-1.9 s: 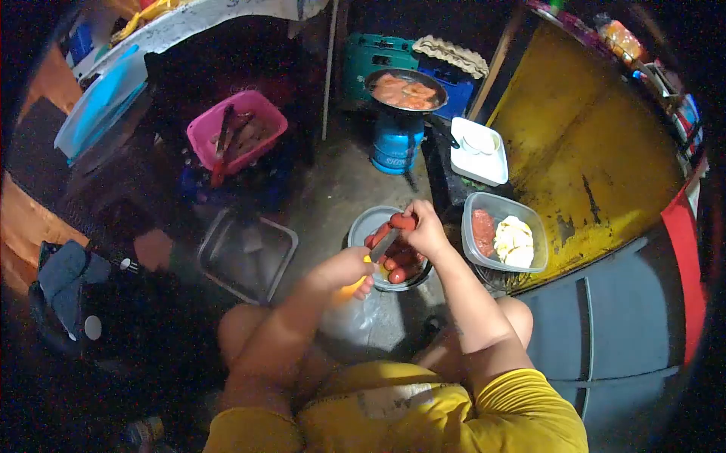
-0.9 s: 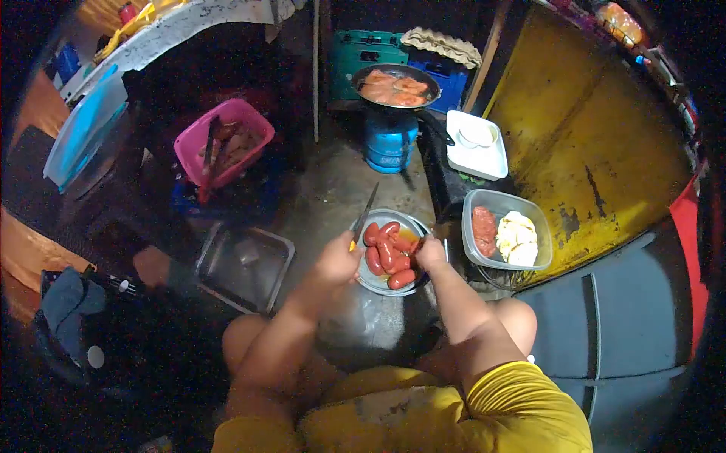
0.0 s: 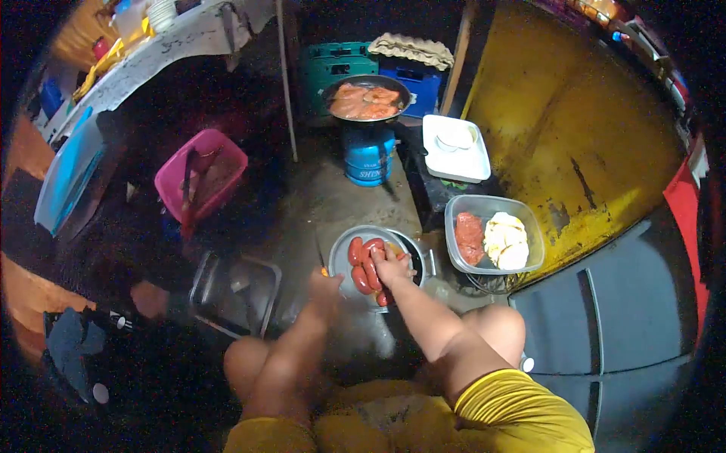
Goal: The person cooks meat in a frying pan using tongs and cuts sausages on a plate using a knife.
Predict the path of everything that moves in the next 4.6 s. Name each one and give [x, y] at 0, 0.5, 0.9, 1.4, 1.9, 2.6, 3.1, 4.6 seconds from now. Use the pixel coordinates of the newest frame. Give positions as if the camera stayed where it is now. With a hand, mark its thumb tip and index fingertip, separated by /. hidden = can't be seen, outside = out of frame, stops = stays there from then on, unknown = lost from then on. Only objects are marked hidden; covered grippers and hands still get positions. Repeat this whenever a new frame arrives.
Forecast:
yellow-handled knife: [323, 268] [351, 247] [332, 251] [283, 278] [253, 283] [272, 275] [281, 271] [359, 265]
round metal plate of sausages: [368, 265] [368, 260] [360, 255] [340, 261] [308, 248] [323, 249] [335, 250] [379, 268]
red sausage: hidden hidden [402, 263] [402, 263] [380, 264] [376, 254] [372, 241] hidden
left hand: [339, 274]/[330, 268] [360, 265]/[349, 260] [350, 269]/[342, 258] [303, 274]/[300, 267] [270, 272]/[268, 259] [288, 267]/[279, 253] [302, 266]/[294, 253] [357, 280]/[352, 273]
right hand: [372, 249]/[387, 243] [380, 245]/[379, 240] [368, 243]/[366, 239] [400, 229]/[400, 232] [365, 275]/[370, 265] [384, 293]/[383, 284] [372, 227]/[372, 232] [380, 224]/[385, 219]

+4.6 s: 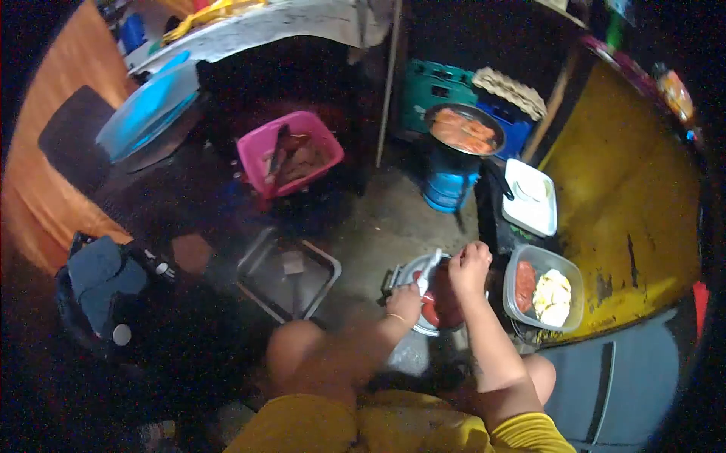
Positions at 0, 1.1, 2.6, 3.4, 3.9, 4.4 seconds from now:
metal tongs with red grips: [276, 161] [240, 150] [472, 129] [464, 116] [468, 120] [478, 136]
left hand: [416, 299]/[412, 291] [225, 201]/[218, 192] [472, 127]/[465, 128] [460, 112]/[453, 111] [470, 115]/[461, 117] [477, 129]/[471, 129]
right hand: [459, 254]/[464, 250] [432, 296]/[433, 281] [447, 321]/[441, 304] [448, 324]/[445, 311] [442, 327]/[437, 311] [450, 318]/[446, 304]

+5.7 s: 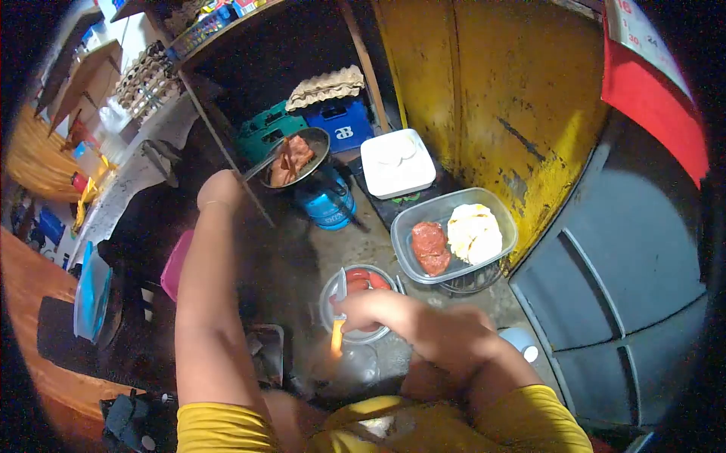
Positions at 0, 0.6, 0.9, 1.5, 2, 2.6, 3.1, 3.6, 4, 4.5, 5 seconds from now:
metal tongs with red grips: [259, 168] [254, 171] [252, 170] [247, 166] [313, 187] [398, 269] [394, 246] [399, 238] [362, 209] [264, 185] [261, 164]
bunch of fried meat slices: [294, 156] [292, 156] [291, 157] [283, 157] [373, 163] [431, 258] stops
left hand: [236, 185]/[237, 184] [234, 188]/[233, 186] [231, 192]/[229, 188] [227, 189]/[224, 187] [278, 220]/[275, 205] [361, 282]/[364, 269] [361, 259]/[357, 252] [366, 249]/[371, 239] [333, 243]/[330, 222] [240, 198]/[241, 196] [241, 179]/[240, 178]

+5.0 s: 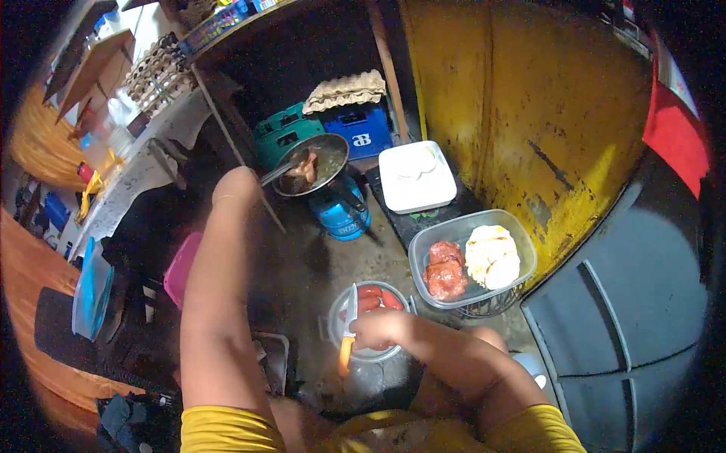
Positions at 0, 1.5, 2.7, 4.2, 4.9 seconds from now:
metal tongs with red grips: [276, 173] [284, 186] [271, 172] [287, 189] [306, 172]
fried meat slice: [307, 166] [300, 168] [295, 156] [294, 173] [292, 172]
left hand: [253, 189]/[253, 187] [260, 196]/[257, 197] [245, 185]/[244, 185] [278, 202]/[265, 206] [280, 184]/[276, 185]
right hand: [360, 344]/[365, 335] [359, 344]/[359, 331] [383, 351]/[374, 333] [374, 343]/[374, 339] [373, 343]/[373, 334]

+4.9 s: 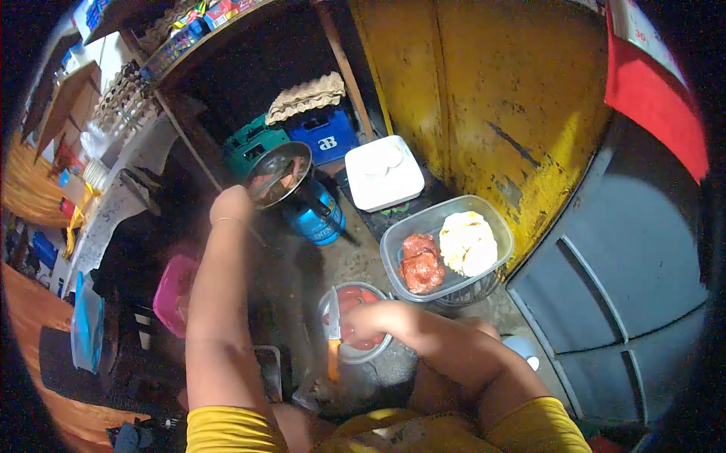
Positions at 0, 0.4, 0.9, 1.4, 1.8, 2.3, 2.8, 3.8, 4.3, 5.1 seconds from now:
metal tongs with red grips: [268, 183] [265, 186] [247, 198] [167, 317] [170, 331] [151, 324] [128, 297] [249, 206] [250, 195] [275, 173]
pale pink meat slice: hidden hidden hidden hidden [171, 312] [158, 308] [153, 273] [272, 191] [272, 194] [282, 182]
left hand: [244, 199]/[241, 200] [252, 203]/[243, 204] [245, 216]/[241, 217] [172, 348]/[170, 346] [168, 362]/[170, 363] [148, 351]/[151, 351] [112, 321]/[113, 320] [221, 220]/[221, 220] [219, 210]/[220, 211] [263, 187]/[260, 189]
right hand: [352, 344]/[353, 335] [353, 341]/[355, 337] [341, 342]/[342, 331] [343, 351]/[342, 341] [343, 361]/[338, 346] [347, 357]/[343, 344] [336, 359]/[335, 346] [346, 344]/[352, 341] [341, 376]/[334, 366] [346, 357]/[340, 348]

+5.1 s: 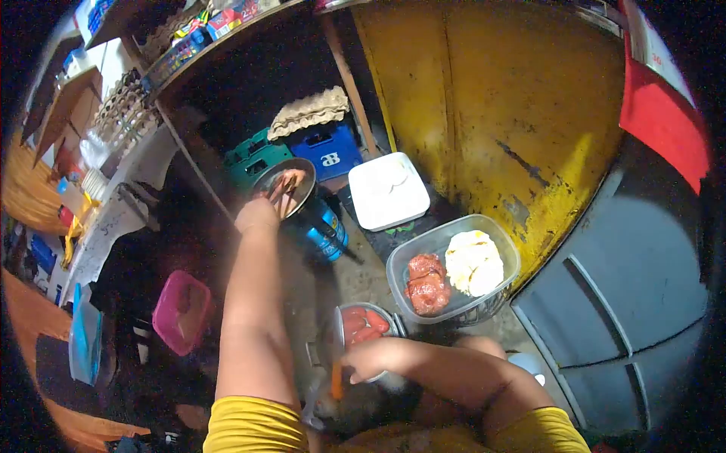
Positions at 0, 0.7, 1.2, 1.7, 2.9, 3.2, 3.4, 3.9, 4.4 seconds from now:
metal tongs with red grips: [279, 193] [260, 224] [262, 223] [275, 204] [250, 216] [260, 211] [263, 208] [244, 226] [233, 211]
left hand: [266, 206]/[263, 208] [233, 239]/[233, 236] [238, 232]/[239, 231] [257, 211]/[256, 210] [231, 228]/[229, 230] [244, 223]/[243, 227] [244, 222]/[244, 225] [220, 239]/[219, 241] [210, 230]/[208, 232]
right hand: [352, 380]/[346, 370] [355, 380]/[350, 367] [354, 379]/[353, 367] [353, 372]/[353, 362] [352, 373]/[350, 362] [354, 370]/[351, 360] stops

